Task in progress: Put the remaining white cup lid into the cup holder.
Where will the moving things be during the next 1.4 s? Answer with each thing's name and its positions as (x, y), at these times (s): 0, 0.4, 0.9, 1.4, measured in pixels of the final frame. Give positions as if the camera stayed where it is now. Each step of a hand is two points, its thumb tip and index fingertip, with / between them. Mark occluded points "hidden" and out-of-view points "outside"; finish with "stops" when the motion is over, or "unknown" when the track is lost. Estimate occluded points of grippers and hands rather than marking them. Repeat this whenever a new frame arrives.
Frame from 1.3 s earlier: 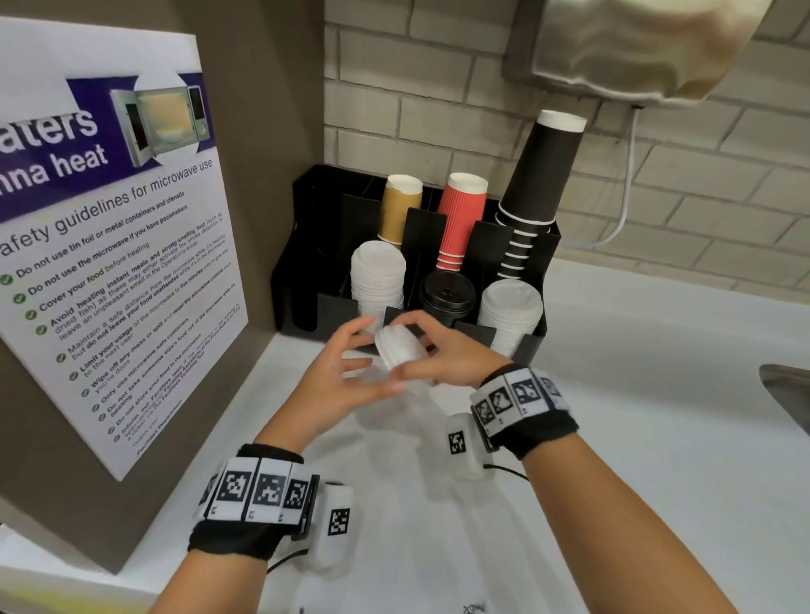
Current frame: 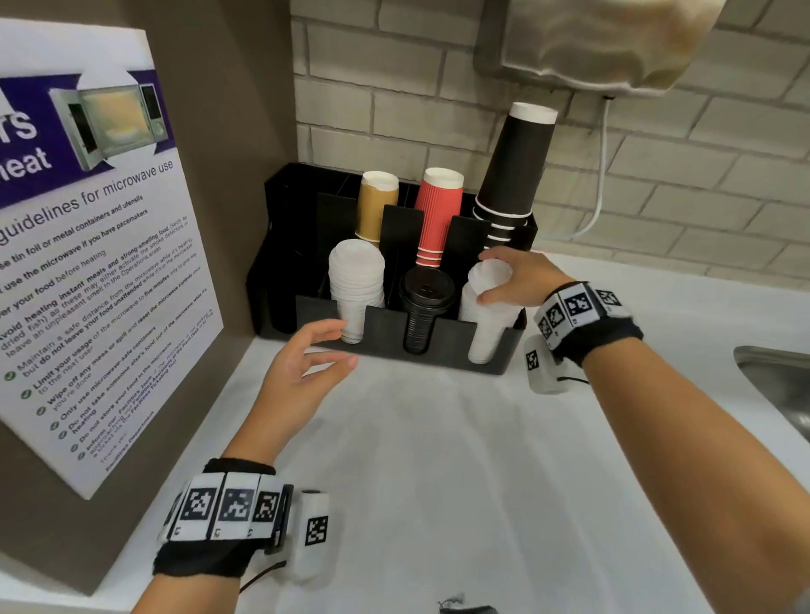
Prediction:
left hand: (352, 357)/(346, 325) (355, 356)/(352, 326) (363, 355)/(360, 327) (365, 332)/(340, 292)
right hand: (480, 297)/(481, 253) (469, 304)/(481, 260) (471, 305)/(467, 269) (473, 311)/(477, 272)

